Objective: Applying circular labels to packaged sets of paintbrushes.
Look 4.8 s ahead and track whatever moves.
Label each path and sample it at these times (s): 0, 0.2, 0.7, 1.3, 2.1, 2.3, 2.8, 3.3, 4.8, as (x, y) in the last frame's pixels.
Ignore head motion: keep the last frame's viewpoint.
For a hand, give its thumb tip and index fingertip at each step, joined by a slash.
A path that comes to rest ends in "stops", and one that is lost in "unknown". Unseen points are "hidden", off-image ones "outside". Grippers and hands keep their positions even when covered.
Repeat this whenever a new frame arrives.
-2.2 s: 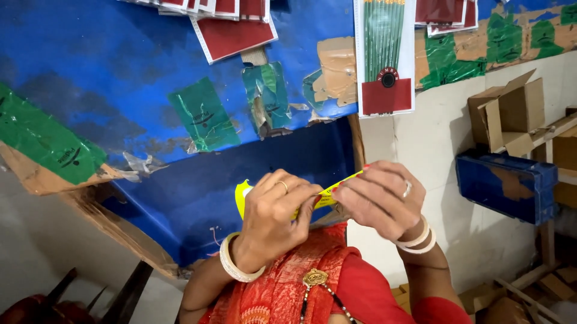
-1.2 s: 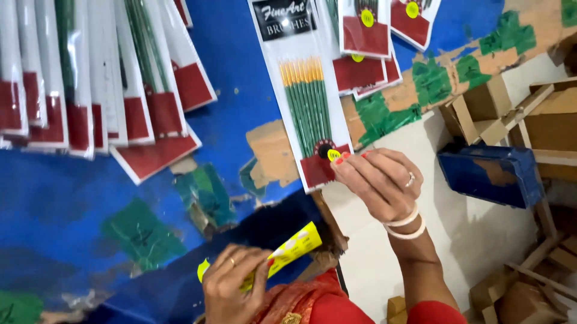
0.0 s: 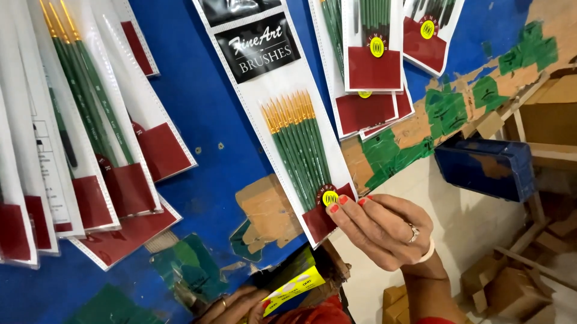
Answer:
yellow sticker sheet: (281, 290) (281, 290) (268, 278) outside stops
round yellow sticker: (330, 198) (351, 208) (340, 267) outside (309, 323) (313, 317) (338, 230) (329, 219) (326, 215)
left hand: (261, 305)/(263, 290) (261, 303)/(262, 286) (255, 268)/(256, 258) (298, 319)/(298, 309) (298, 316)/(293, 309) (302, 314)/(299, 306) (304, 285)/(320, 262) (315, 255)/(315, 233) (308, 253)/(314, 232)
right hand: (344, 210)/(333, 205) (349, 209)/(354, 205) (344, 250)/(356, 247) (322, 296)/(307, 311) (322, 297)/(321, 293) (323, 290)/(325, 288) (350, 214)/(350, 210) (340, 210)/(338, 206) (335, 205)/(336, 206)

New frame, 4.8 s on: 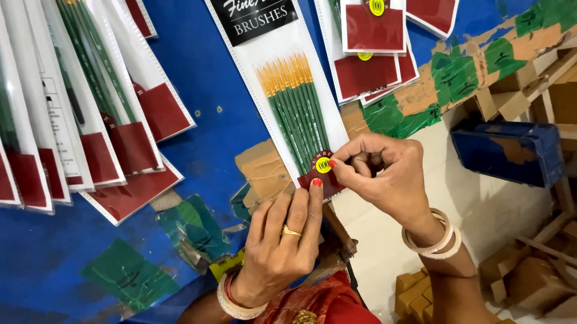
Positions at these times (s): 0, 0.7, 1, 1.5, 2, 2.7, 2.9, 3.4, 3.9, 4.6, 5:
yellow sticker sheet: (231, 264) (231, 264) (231, 264) (231, 264) (231, 264) (254, 255) (260, 310) (274, 318) outside outside outside
pack of green paintbrushes: (286, 83) (286, 83) (286, 83) (286, 83) (321, 103) (416, 212) stops
round yellow sticker: (324, 165) (326, 165) (326, 165) (326, 165) (350, 167) (400, 114) stops
left hand: (306, 206)/(312, 183) (309, 205)/(312, 178) (314, 209)/(316, 181) (311, 213)/(319, 183) (202, 314)/(196, 309) (209, 257)/(182, 238) (235, 292)/(208, 267) outside outside outside outside
right hand: (335, 160)/(337, 161) (353, 150)/(373, 142) (333, 211)/(329, 162) (337, 192)/(336, 158) (332, 174)/(387, 130) (306, 249)/(306, 247) (265, 313)/(248, 314) (333, 263)/(351, 237) (353, 280)/(353, 277) (359, 298)/(360, 308) (361, 291)/(362, 297)

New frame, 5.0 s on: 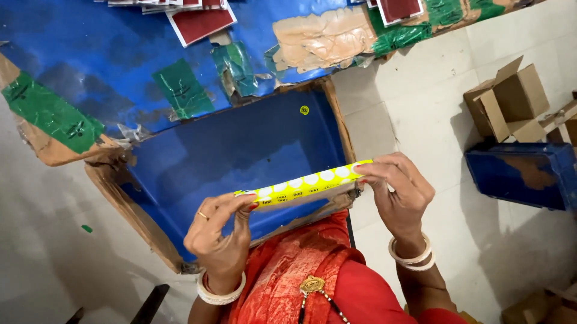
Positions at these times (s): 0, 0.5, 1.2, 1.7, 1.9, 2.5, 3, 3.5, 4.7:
yellow sticker sheet: (302, 187) (306, 198) (320, 203) (315, 210) (315, 211) (314, 205) (312, 201) (314, 201) (336, 194)
left hand: (250, 197)/(247, 193) (250, 196)/(248, 189) (307, 200)/(311, 196) (308, 197)/(305, 195) (307, 196)/(304, 194) (304, 212)/(299, 176) (287, 205)/(283, 182) (292, 207)/(260, 152) (281, 203)/(260, 182)
right hand: (362, 169)/(362, 164) (363, 168)/(361, 169) (351, 182)/(353, 179) (350, 187)/(350, 179) (347, 186)/(347, 180) (358, 177)/(360, 172) (363, 176)/(367, 172) (373, 177)/(377, 182) (401, 169)/(407, 171)

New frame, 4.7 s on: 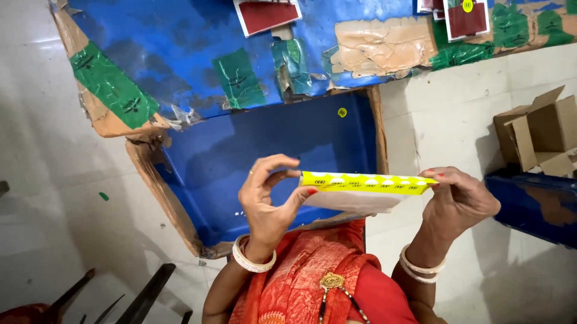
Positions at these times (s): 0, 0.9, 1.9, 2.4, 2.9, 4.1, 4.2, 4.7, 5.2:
yellow sticker sheet: (362, 187) (366, 194) (366, 197) (365, 200) (368, 186) (367, 169) (368, 169) (355, 179) (353, 189)
left hand: (315, 185)/(297, 161) (315, 193)/(309, 186) (318, 196)/(318, 183) (317, 197)/(320, 192) (321, 189)/(322, 181) stops
right hand: (437, 170)/(442, 174) (427, 172)/(431, 170) (417, 175)/(422, 171) (410, 176)/(414, 168) (424, 159)/(442, 140) (339, 182)/(338, 176) (339, 181)/(339, 175) (340, 181)/(345, 174) (348, 182)/(356, 176)

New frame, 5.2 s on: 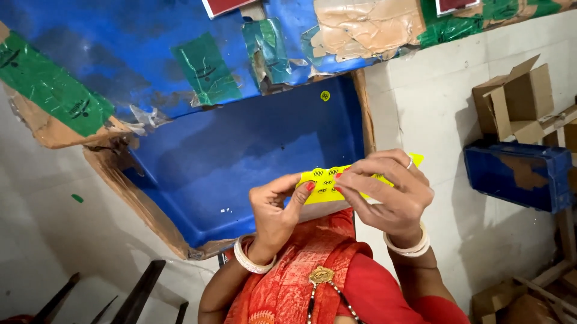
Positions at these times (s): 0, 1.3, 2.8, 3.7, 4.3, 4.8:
yellow sticker sheet: (343, 184) (327, 197) (326, 187) (333, 193) (310, 162) (303, 167)
round yellow sticker: (318, 173) (322, 176) (323, 173) (343, 176) (349, 124) (310, 143)
left hand: (311, 186)/(310, 174) (313, 186)/(311, 179) (314, 186)/(311, 177) (309, 188)/(306, 180) (271, 140)/(253, 115) (302, 152)/(297, 141)
right hand: (338, 179)/(346, 174) (335, 180)/(335, 176) (333, 179)/(331, 172) (352, 177)/(354, 173) (359, 127)/(362, 121) (323, 146)/(326, 139)

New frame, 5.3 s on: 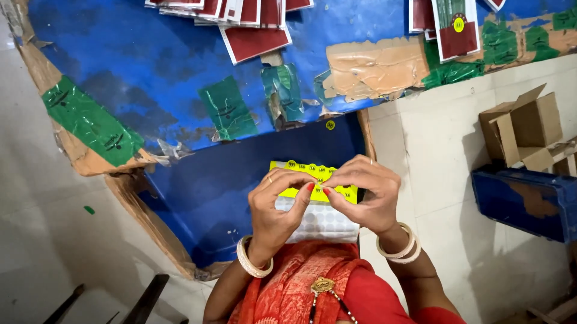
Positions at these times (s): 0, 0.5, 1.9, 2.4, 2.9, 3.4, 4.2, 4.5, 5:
round yellow sticker: (319, 183) (337, 169) (375, 166) (365, 162) (365, 156) (366, 155) (381, 157) (434, 147) (410, 110)
left hand: (309, 183)/(307, 178) (290, 145)/(280, 118) (438, 12)/outside (276, 45)/outside (235, 27)/(246, 7) (241, 24)/(237, 26) (336, 54)/(332, 59) (403, 98)/(399, 81) (364, 103)/(355, 94)
right hand: (329, 188)/(329, 181) (347, 171)/(347, 167) (383, 170)/(384, 165) (374, 165)/(375, 159) (373, 160)/(374, 158) (375, 160)/(374, 157) (391, 162)/(392, 157) (442, 152)/(448, 148) (419, 115)/(427, 109)

